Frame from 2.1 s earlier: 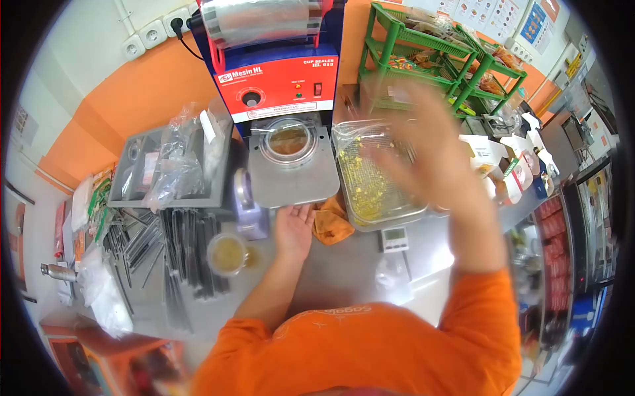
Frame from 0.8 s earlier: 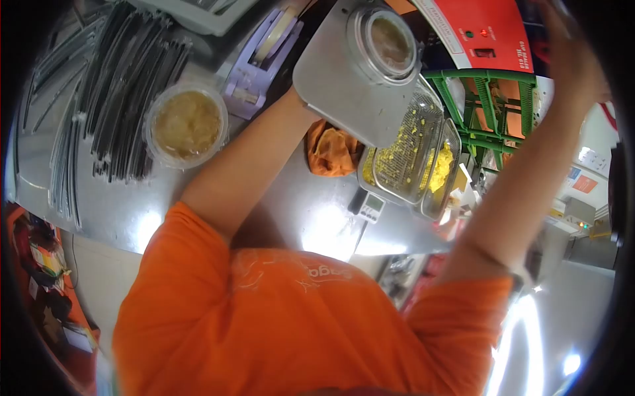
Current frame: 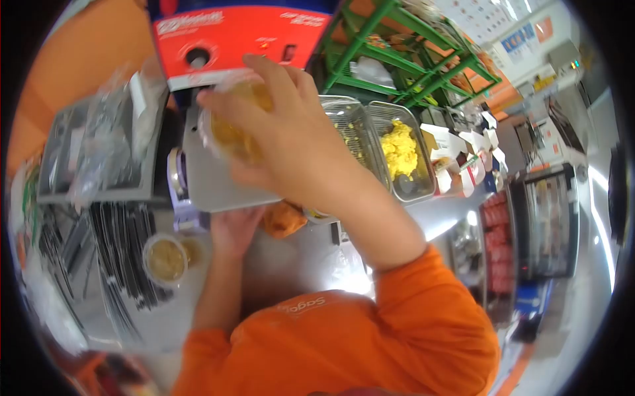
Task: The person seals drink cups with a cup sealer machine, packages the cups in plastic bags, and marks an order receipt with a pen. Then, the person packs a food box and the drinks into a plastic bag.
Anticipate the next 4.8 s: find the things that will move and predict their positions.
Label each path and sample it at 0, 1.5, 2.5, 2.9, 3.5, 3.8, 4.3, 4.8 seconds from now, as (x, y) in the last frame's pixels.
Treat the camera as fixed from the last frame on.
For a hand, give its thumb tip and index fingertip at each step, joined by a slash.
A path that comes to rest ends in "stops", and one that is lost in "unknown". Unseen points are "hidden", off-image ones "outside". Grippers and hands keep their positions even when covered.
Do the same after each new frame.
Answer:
sealed plastic cup of yellow drink: (240, 119) (289, 275) (281, 263) stops
bunch of wrapped black straws: (119, 317) (119, 317) (119, 317) (114, 301) (87, 271) stops
left hand: (218, 198)/(235, 181) (295, 286)/(287, 261) (215, 333)/(191, 325) (132, 330)/(108, 322) (50, 319)/(45, 313) (35, 295)/(34, 290) (40, 301)/(34, 296) (74, 362)/(69, 358)
right hand: (245, 158)/(215, 103) (349, 284)/(355, 261) (315, 281)/(312, 266) (163, 345)/(137, 330) (97, 311)/(91, 308) (102, 336)/(96, 330) (55, 181)/(59, 175) (40, 146)/(43, 140)

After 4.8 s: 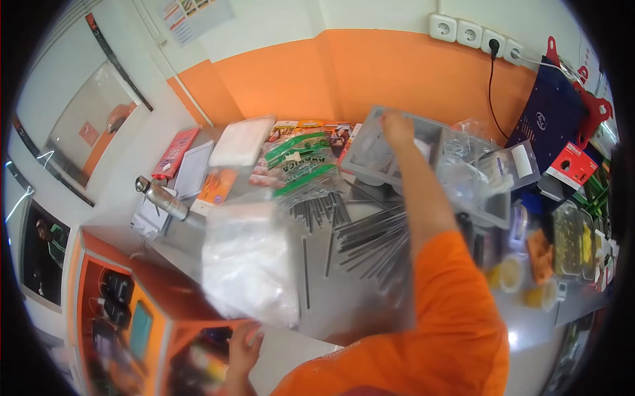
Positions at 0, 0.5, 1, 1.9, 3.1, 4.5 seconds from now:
flat pack of clear plastic bags: (464, 185) (464, 185) (460, 183) (451, 180) (381, 295) (426, 332)
long clear plastic wrapper: (378, 148) (388, 120) (385, 135) (390, 134) (390, 134) hidden
left hand: (263, 335)/(259, 327) (296, 320)/(295, 311) (310, 326)/(309, 316) (443, 174)/(440, 167) (394, 331)/(367, 293) (440, 358)/(462, 342)
right hand: (385, 122)/(386, 120) (401, 125)/(403, 117) (414, 133)/(421, 136) (482, 169)/(483, 155) (477, 162)/(480, 155) (486, 344)/(482, 339)

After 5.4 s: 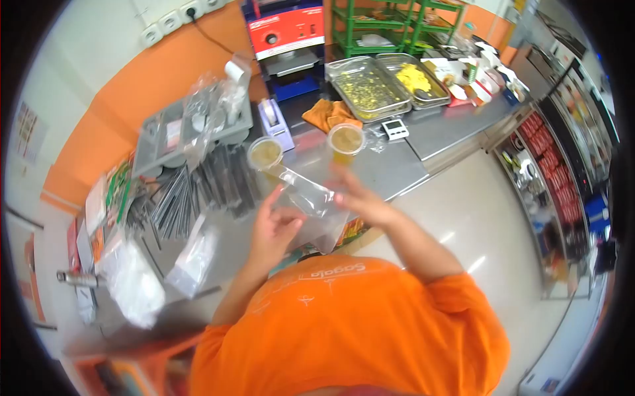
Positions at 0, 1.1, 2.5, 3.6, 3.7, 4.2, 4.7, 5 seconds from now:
clear plastic cup bag: (306, 196) (353, 217) (373, 224) (381, 221) (382, 215) (387, 213) (393, 215) (398, 217)
left hand: (301, 225)/(283, 189) (370, 217)/(367, 212) (388, 217)/(385, 219) (385, 210)/(384, 205) (386, 213)/(385, 207) (391, 209)/(387, 204) (401, 208)/(397, 198) (401, 216)/(397, 204)
right hand: (326, 199)/(319, 188) (384, 216)/(381, 210) (412, 221)/(410, 216) (406, 214)/(402, 204) (408, 207)/(404, 199) (411, 207)/(409, 200) (418, 204)/(416, 198) (417, 200)/(422, 196)

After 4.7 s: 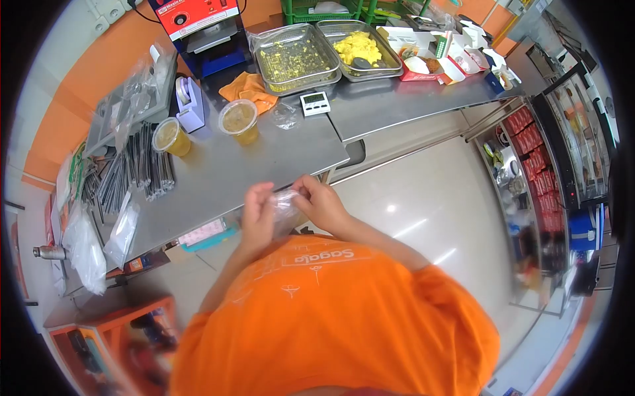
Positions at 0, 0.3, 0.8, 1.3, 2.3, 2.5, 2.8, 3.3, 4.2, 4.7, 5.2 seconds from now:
clear plastic cup bag: (284, 205) (293, 208) (285, 206) (291, 202) (271, 196) (273, 198) (290, 208) (232, 63) (231, 68) stops
clear plastic cup bag: hidden hidden hidden hidden hidden hidden hidden hidden hidden (99, 175) (123, 185)
left hand: (273, 200)/(271, 188) (280, 209)/(273, 195) (269, 200)/(271, 192) (268, 195)/(269, 194) (249, 212)/(242, 210) (248, 210)/(241, 217) (255, 210)/(255, 197) (172, 217)/(166, 206) (131, 234)/(112, 216) (125, 225)/(119, 214) (91, 190)/(119, 167)
right hand: (298, 198)/(297, 190) (299, 193)/(307, 187) (294, 200)/(291, 189) (288, 204)/(290, 197) (286, 203)/(292, 205) (289, 201)/(296, 206) (284, 219)/(269, 205) (194, 103)/(186, 76) (130, 221)/(126, 214) (109, 162)/(106, 156) (137, 148)/(131, 145)

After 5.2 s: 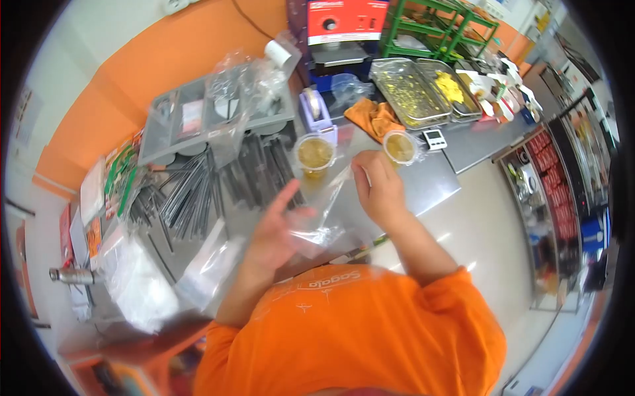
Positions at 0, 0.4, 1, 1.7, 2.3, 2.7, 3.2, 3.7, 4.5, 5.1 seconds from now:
clear plastic cup bag: (325, 213) (369, 172) (420, 190) (450, 197) (461, 190) (449, 192) (445, 180) (448, 191) (438, 188) (436, 185)
left hand: (265, 220)/(300, 188) (293, 181)/(346, 170) (410, 196)/(408, 189) (446, 196)/(442, 194) (456, 189)/(452, 192) (444, 195)/(442, 193) (433, 190)/(428, 190) (440, 195)/(438, 189) (421, 196)/(420, 192) (430, 201)/(426, 199)
right hand: (359, 168)/(360, 163) (424, 181)/(426, 175) (473, 176)/(473, 164) (459, 190)/(452, 179) (465, 179)/(469, 174) (454, 184)/(457, 180) (459, 177)/(464, 169) (452, 184)/(456, 178) (444, 182)/(444, 172) (443, 176)/(442, 166)

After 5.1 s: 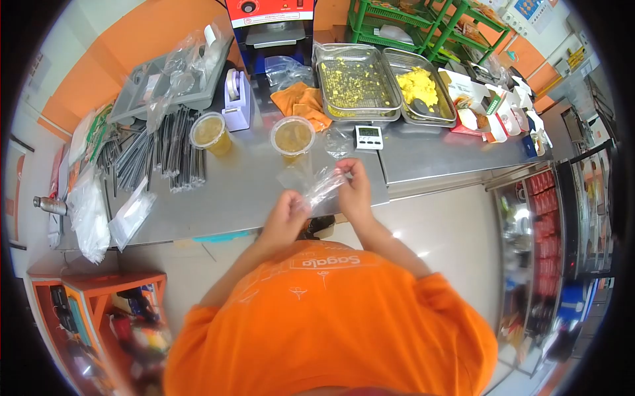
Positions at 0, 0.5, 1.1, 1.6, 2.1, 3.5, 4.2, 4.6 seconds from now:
sealed plastic cup of yellow drink: (293, 138) (293, 138) (293, 138) (293, 138) (293, 138) (251, 171) (245, 169) (257, 164)
clear plastic cup bag: (317, 186) (303, 198) (311, 200) (301, 204) (263, 203) (249, 172) (231, 165) (238, 158)
left hand: (299, 203)/(297, 200) (290, 199)/(282, 201) (289, 205)/(287, 197) (273, 198)/(276, 197) (237, 197)/(244, 198) (239, 172)/(234, 164) (205, 165)/(207, 153) (216, 157)/(221, 144)
right hand: (334, 178)/(335, 165) (316, 199)/(312, 190) (332, 189)/(326, 178) (312, 186)/(310, 182) (277, 221)/(263, 207) (264, 155)/(267, 157) (243, 181)/(244, 155) (249, 189)/(255, 155)

